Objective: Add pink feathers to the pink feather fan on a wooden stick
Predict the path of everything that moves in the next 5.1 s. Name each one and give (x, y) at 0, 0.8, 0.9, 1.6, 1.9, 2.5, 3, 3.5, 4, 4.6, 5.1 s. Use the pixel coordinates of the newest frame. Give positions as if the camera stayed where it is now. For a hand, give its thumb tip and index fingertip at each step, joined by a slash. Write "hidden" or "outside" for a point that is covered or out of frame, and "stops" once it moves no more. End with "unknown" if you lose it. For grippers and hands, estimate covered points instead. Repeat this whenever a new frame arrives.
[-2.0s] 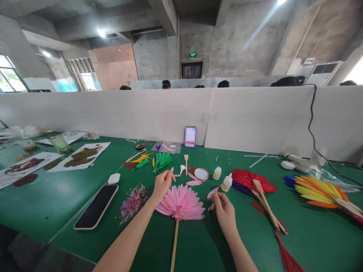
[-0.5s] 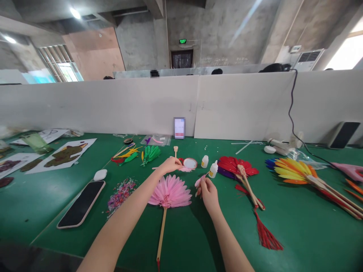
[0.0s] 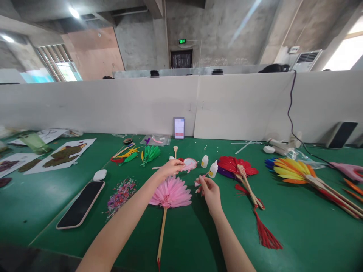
pale pink feather: (190, 164) (195, 165) (195, 169) (198, 194) (196, 202) (193, 204) (195, 203) (191, 205) stops
left hand: (187, 168)/(187, 168) (192, 167)/(192, 173) (191, 169)/(191, 175) (191, 179)/(188, 187) (195, 187)/(194, 194) (192, 184)/(191, 195) (190, 181)/(190, 192) (189, 179)/(186, 191) (190, 185)/(190, 181) (192, 188)/(194, 181) (193, 186)/(195, 180)
right hand: (200, 177)/(199, 181) (204, 175)/(200, 181) (203, 176)/(199, 179) (202, 178)/(198, 188) (194, 186)/(196, 196) (190, 186)/(193, 201) (192, 184)/(193, 200) (188, 188)/(190, 200) stops

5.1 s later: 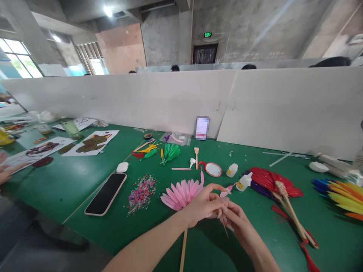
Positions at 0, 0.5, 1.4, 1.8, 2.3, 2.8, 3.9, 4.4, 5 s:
pale pink feather: (224, 225) (224, 225) (222, 224) (231, 246) (216, 252) outside outside outside (227, 271)
left hand: (230, 202)/(228, 193) (228, 204)/(224, 193) (223, 198)/(223, 190) (225, 200)/(227, 193) (221, 195)/(226, 187) (233, 202)/(235, 203) (218, 202)/(227, 201) (217, 202)/(228, 201) (216, 203)/(225, 205)
right hand: (221, 205)/(221, 214) (221, 206)/(223, 215) (224, 204)/(222, 214) (228, 201)/(228, 235) (225, 201)/(212, 240) (226, 207)/(210, 261) (223, 206)/(228, 262) (225, 207)/(229, 264) (223, 206)/(224, 262)

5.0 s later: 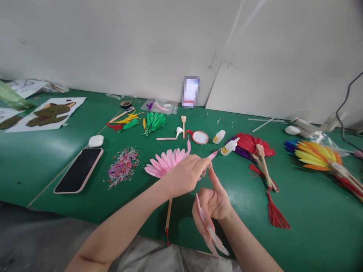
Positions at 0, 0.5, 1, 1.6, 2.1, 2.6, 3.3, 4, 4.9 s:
pale pink feather: (207, 226) (205, 226) (207, 224) (203, 209) (201, 205) (199, 207) (202, 216) stops
left hand: (201, 170)/(210, 171) (204, 171)/(211, 170) (202, 169)/(213, 167) (205, 169)/(213, 167) (205, 171)/(212, 164) (202, 168)/(208, 168) (209, 166)/(217, 164) (205, 166)/(216, 165) (211, 168)/(217, 167)

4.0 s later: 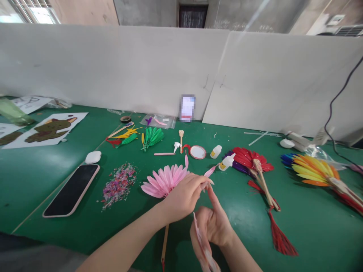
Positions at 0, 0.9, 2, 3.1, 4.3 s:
right hand: (208, 192)/(204, 242) (207, 191)/(205, 249) (209, 190)/(200, 240) (207, 191)/(198, 243) (206, 190)/(200, 244)

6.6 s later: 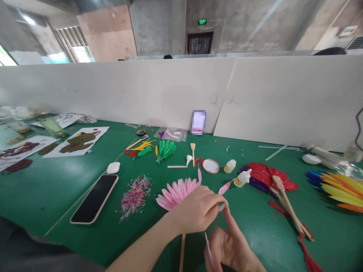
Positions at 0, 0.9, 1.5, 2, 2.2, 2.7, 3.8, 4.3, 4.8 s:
pale pink feather: (210, 253) (206, 251) (214, 243) (217, 234) (220, 230) (217, 229) (217, 227) stops
left hand: (219, 206)/(227, 206) (216, 204)/(221, 206) (216, 194)/(220, 200) (220, 194)/(224, 201) (218, 195)/(225, 198) (215, 196)/(218, 199) (215, 190)/(220, 193) (206, 187)/(211, 190) (216, 189)/(211, 193)
right hand: (221, 208)/(217, 270) (218, 204)/(209, 266) (229, 200)/(210, 239) (227, 202)/(213, 231) (233, 200)/(218, 225) (229, 202)/(212, 224) (227, 200)/(216, 226) (226, 201)/(214, 223) (223, 203)/(215, 225)

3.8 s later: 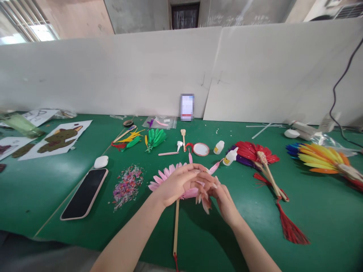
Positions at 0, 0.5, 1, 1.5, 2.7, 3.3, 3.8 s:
pale pink feather: (205, 203) (204, 203) (204, 201) (204, 198) (208, 199) (216, 204) (221, 234)
left hand: (201, 171)/(206, 173) (193, 169)/(197, 172) (202, 170)/(197, 174) (206, 172)/(200, 182) (213, 193)/(200, 200) (206, 173)/(197, 185) (208, 182)/(194, 192)
right hand: (213, 179)/(204, 203) (213, 180)/(202, 201) (210, 182)/(203, 202) (202, 183)/(202, 201) (203, 195)/(210, 199) (225, 177)/(220, 203) (212, 184)/(225, 237)

